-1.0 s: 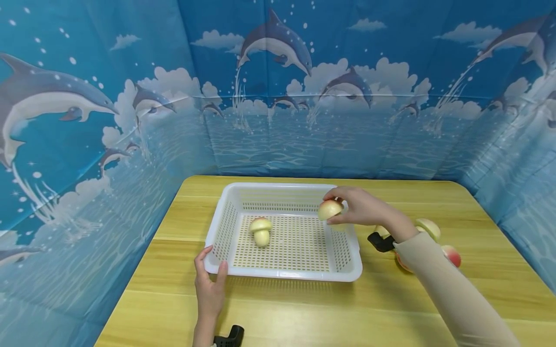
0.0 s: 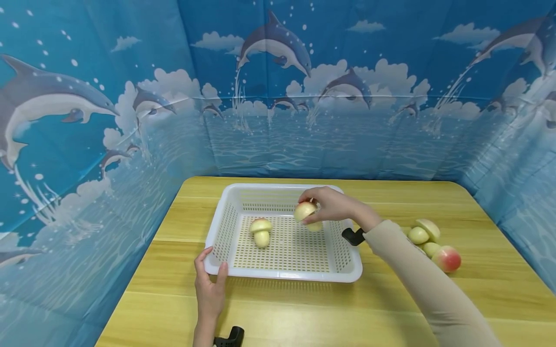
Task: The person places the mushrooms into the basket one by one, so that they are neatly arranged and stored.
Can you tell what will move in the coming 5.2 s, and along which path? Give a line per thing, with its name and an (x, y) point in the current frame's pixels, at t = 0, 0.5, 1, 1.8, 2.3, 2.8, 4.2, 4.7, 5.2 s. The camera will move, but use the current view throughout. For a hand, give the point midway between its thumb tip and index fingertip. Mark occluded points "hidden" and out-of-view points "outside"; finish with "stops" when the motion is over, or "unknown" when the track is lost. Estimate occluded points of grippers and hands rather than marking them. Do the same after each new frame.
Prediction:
red-capped toy mushroom: (308, 214) (299, 218) (296, 221) (291, 227) stops
right hand: (308, 215) (301, 218) (298, 220) (292, 227) (291, 227) (291, 227) (293, 228) (295, 227) (304, 218)

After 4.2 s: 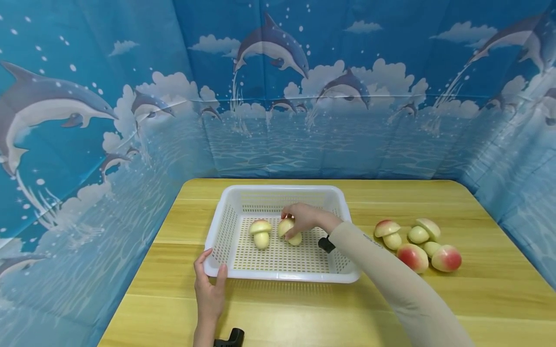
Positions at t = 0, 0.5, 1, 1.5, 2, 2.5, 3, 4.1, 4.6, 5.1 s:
right hand: (292, 229) (294, 227) (303, 219) (314, 209) (336, 197) (362, 198) (373, 206) (383, 221) (384, 225) (386, 227)

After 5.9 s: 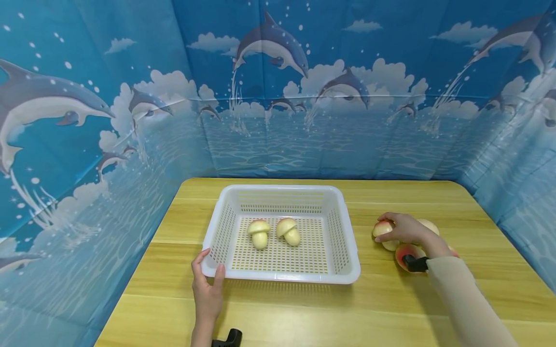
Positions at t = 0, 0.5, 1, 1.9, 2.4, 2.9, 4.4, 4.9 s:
red-capped toy mushroom: (386, 234) (384, 235) (383, 235) (383, 234) (382, 229) (380, 220) (367, 197) (359, 195)
right hand: (384, 230) (384, 231) (384, 231) (384, 229) (383, 224) (382, 214) (369, 193) (360, 191)

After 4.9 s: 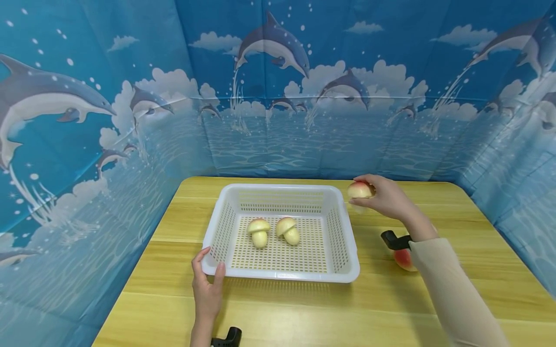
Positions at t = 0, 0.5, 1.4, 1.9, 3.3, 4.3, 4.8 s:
red-capped toy mushroom: (288, 229) (288, 229) (288, 229) (288, 229) (288, 229) (288, 229) (297, 236)
red-capped toy mushroom: (360, 195) (348, 195) (321, 196) (313, 200) (288, 222) (279, 224) (279, 225)
right hand: (360, 191) (348, 190) (322, 194) (312, 200) (288, 223) (280, 225) (280, 225)

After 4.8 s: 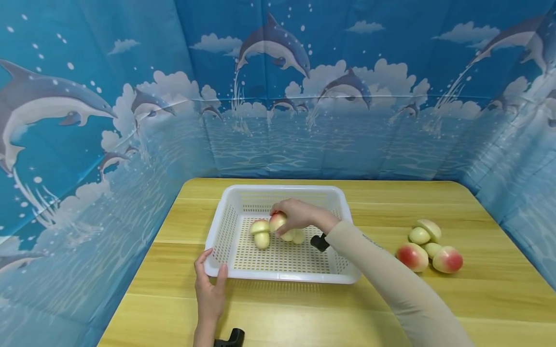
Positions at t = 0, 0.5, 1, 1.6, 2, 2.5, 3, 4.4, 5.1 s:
red-capped toy mushroom: (299, 236) (304, 235) (311, 234) stops
red-capped toy mushroom: (281, 226) (283, 227) (286, 229) (286, 232) stops
right hand: (282, 226) (283, 228) (287, 230) (287, 233) (286, 234) (287, 234) (287, 235) (289, 234) (295, 225)

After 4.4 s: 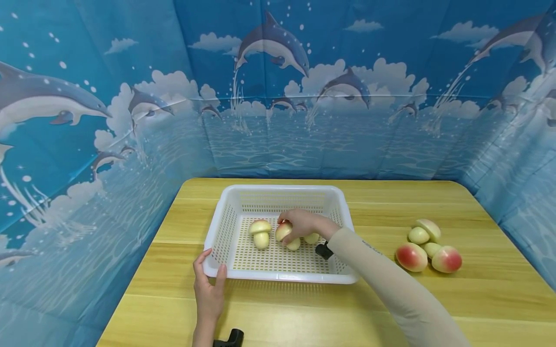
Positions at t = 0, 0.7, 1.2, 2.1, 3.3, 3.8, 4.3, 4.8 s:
right hand: (288, 234) (294, 225) (303, 213) (333, 195) (405, 205) (420, 224) (422, 234) (419, 242)

